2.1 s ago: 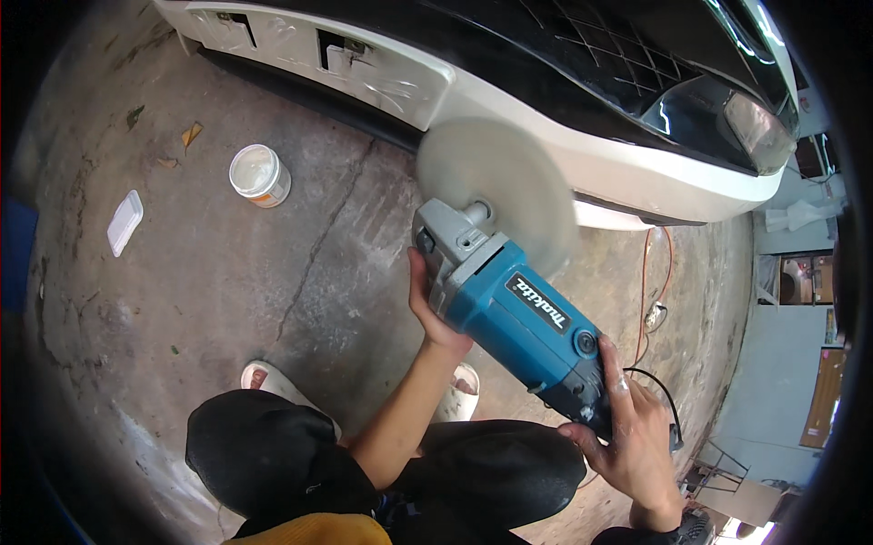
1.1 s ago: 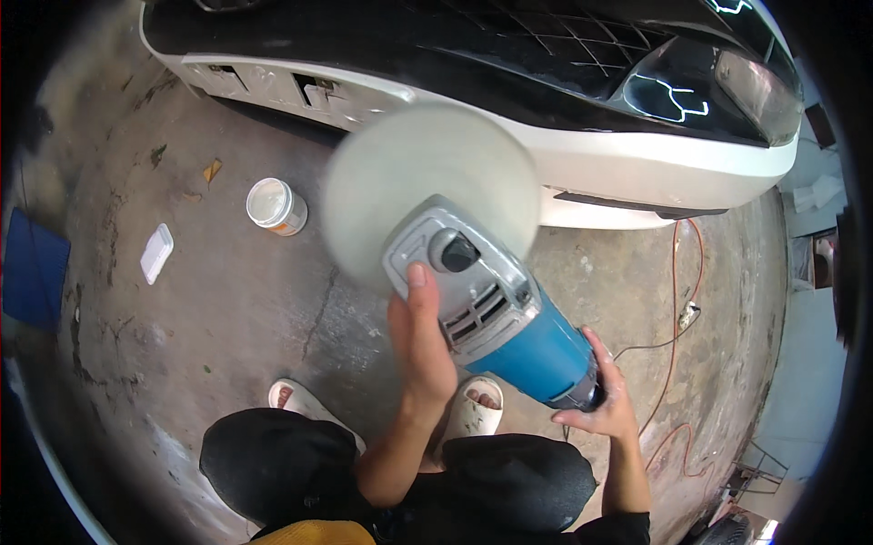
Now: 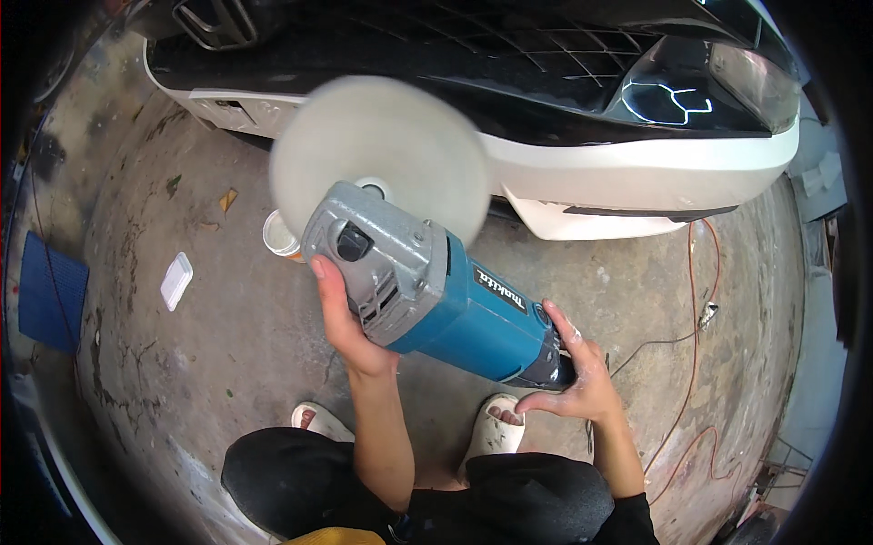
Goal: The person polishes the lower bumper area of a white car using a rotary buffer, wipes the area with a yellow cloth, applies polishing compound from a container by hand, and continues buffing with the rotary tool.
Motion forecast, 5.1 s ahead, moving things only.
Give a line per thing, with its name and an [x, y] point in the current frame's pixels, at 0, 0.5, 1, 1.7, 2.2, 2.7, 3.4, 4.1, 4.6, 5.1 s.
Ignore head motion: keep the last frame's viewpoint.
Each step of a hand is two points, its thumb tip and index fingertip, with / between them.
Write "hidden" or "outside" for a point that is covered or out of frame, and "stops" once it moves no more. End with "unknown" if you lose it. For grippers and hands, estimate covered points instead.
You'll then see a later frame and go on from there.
teal Makita rotary buffer with round pad: [416, 279] [511, 296] [415, 282] [394, 256] [374, 252] [421, 240] [418, 238] [466, 209] [660, 146] [535, 185]
left hand: [311, 266]/[358, 224] [425, 292]/[473, 257] [315, 272]/[359, 234] [533, 339]/[427, 262] [523, 346]/[389, 216] [589, 342]/[461, 223] [556, 350]/[393, 191] [657, 333]/[509, 167] [800, 241]/[764, 123] [738, 296]/[611, 125]
right hand: [519, 413]/[549, 305] [562, 420]/[618, 343] [500, 387]/[529, 303] [378, 289]/[416, 223] [376, 287]/[406, 223] [404, 292]/[443, 223] [411, 302]/[440, 226] [422, 303]/[464, 220] [502, 292]/[550, 198] [439, 313]/[487, 219]

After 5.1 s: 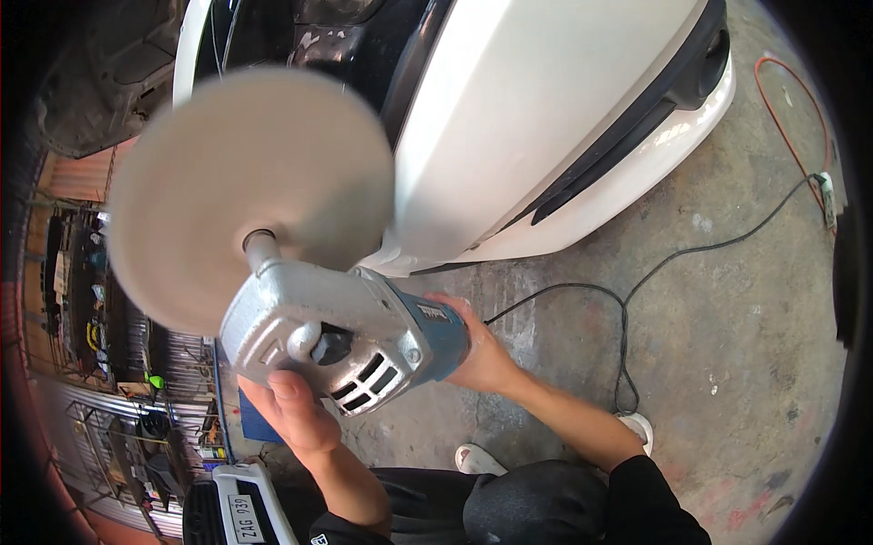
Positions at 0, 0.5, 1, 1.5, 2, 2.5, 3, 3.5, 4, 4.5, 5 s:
teal Makita rotary buffer with round pad: [334, 311] [323, 239] [348, 41] [321, 187] [325, 314] [321, 265] [306, 278] [297, 264] [302, 276] [325, 334] [348, 346]
left hand: [270, 380]/[268, 310] [194, 271]/[220, 200] unknown
right hand: [424, 373]/[432, 293] [420, 359]/[441, 264] [411, 312]/[462, 177] [415, 352]/[446, 240] [411, 380]/[424, 299] [409, 360]/[428, 280] [406, 358]/[420, 278] [403, 354]/[418, 270] [404, 356]/[421, 273] [421, 356]/[427, 296] [441, 356]/[435, 306]

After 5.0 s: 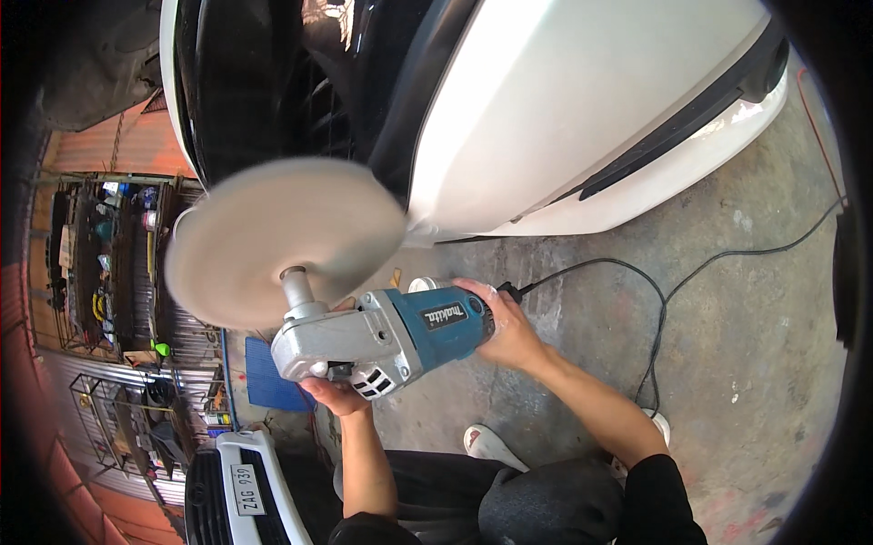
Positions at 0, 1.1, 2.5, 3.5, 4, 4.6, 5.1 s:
teal Makita rotary buffer with round pad: [362, 324] [534, 357] [459, 336] [511, 356] [665, 316] [577, 320] [668, 276]
left hand: [301, 386]/[307, 329] [435, 362]/[476, 324] [397, 362]/[409, 322] [438, 360]/[480, 323] [577, 343]/[613, 301] [506, 339]/[531, 302] [589, 325]/[622, 283]
right hand: [463, 338]/[462, 282] [623, 453]/[654, 385] [574, 433]/[575, 347] [627, 460]/[640, 374] [750, 393]/[774, 317] [683, 359]/[685, 303] [732, 356]/[765, 285]

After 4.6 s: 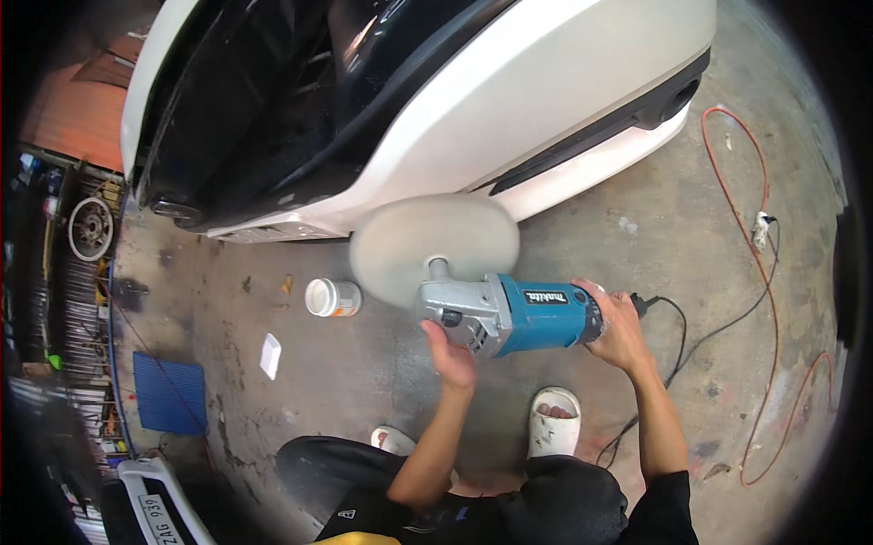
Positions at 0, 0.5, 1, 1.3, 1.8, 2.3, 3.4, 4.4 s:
teal Makita rotary buffer with round pad: [484, 302] [569, 252] [464, 311] [395, 348] [450, 344] [448, 332] [551, 241] hidden
left hand: [422, 321]/[439, 290] [519, 275]/[536, 252] [398, 327]/[418, 299] [321, 391]/[349, 348] [331, 322]/[388, 293] [323, 291]/[390, 274] [418, 234]/[461, 204] unknown
right hand: [583, 332]/[580, 284] [630, 320]/[652, 261] [571, 343]/[564, 290] [596, 340]/[529, 271] [583, 494]/[623, 378] [567, 532]/[645, 397] outside/[750, 394] unknown

